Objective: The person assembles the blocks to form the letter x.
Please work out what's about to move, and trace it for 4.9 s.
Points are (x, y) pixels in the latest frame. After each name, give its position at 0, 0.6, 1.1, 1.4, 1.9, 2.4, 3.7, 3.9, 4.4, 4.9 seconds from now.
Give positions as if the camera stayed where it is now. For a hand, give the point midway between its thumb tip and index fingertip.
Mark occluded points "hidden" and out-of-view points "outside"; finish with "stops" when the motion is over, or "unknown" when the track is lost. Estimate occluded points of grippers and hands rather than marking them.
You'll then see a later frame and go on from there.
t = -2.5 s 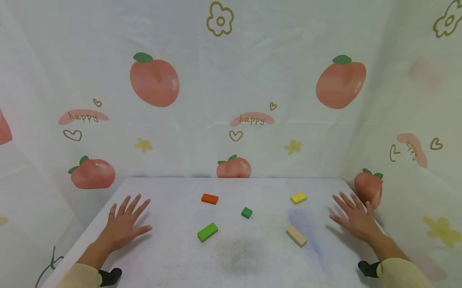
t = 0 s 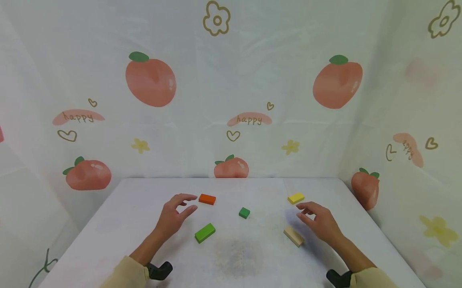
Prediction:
beige wooden block: (294, 235) (294, 235) (294, 235) (294, 235) (292, 235) (292, 234) (286, 230) (285, 228) (285, 225) (282, 221)
left hand: (194, 203) (206, 205) (221, 204) (227, 206) (232, 209) (235, 209) (241, 215) stops
right hand: (297, 213) (292, 222) (290, 227) (290, 230) (287, 235) (288, 236) (285, 231) (284, 228) (283, 227) (279, 222)

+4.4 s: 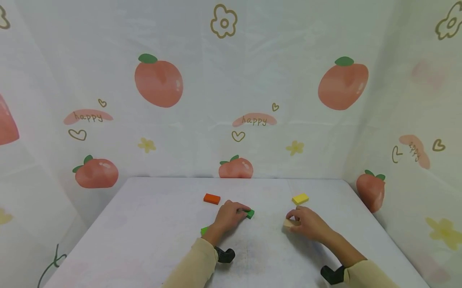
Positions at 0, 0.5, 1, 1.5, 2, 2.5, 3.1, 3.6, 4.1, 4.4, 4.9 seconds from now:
beige wooden block: (289, 226) (287, 221) (281, 218) (276, 219) (272, 221) (267, 220) (262, 219) (258, 218) stops
right hand: (287, 227) (283, 222) (278, 220) (273, 220) (269, 222) (263, 223) (258, 221) (255, 220) stops

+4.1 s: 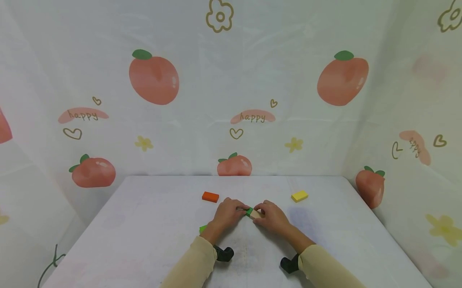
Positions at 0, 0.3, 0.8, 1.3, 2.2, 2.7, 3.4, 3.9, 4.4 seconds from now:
left hand: (245, 212) (245, 211) (245, 212) (244, 211) (243, 208) (238, 213) (231, 218) (228, 222) (225, 224)

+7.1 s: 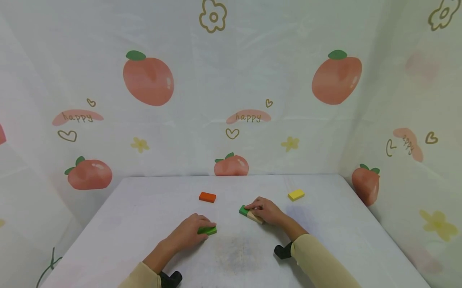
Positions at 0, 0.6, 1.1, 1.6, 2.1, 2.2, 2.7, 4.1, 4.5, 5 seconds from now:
long light green block: (207, 230) (209, 230) (211, 229) (214, 227) (216, 225) (217, 225) (222, 224) (232, 219) (235, 217) (237, 216)
left hand: (209, 233) (210, 234) (212, 232) (215, 230) (219, 228) (219, 228) (223, 227) (234, 220) (238, 218) (238, 218)

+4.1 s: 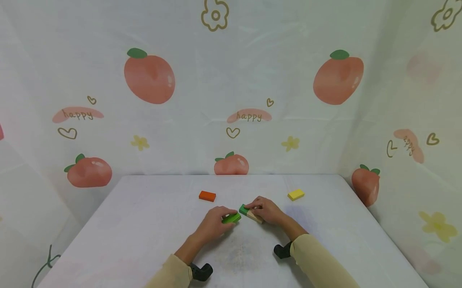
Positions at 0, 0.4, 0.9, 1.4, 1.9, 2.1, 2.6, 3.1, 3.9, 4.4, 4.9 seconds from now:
left hand: (234, 219) (238, 217) (238, 217) (239, 219) (241, 214) (242, 215) (242, 215) (242, 215) (238, 208) (225, 202) (215, 198)
right hand: (247, 210) (247, 210) (247, 210) (247, 210) (248, 210) (247, 210) (247, 210) (247, 210) (246, 211) (245, 216) (243, 220)

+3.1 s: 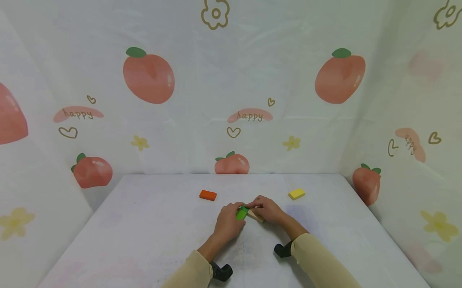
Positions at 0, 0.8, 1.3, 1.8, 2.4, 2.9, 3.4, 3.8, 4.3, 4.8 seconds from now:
left hand: (243, 214) (238, 207) (226, 202) (216, 198) (209, 197) stops
right hand: (248, 209) (247, 211) (245, 216) (244, 220) stops

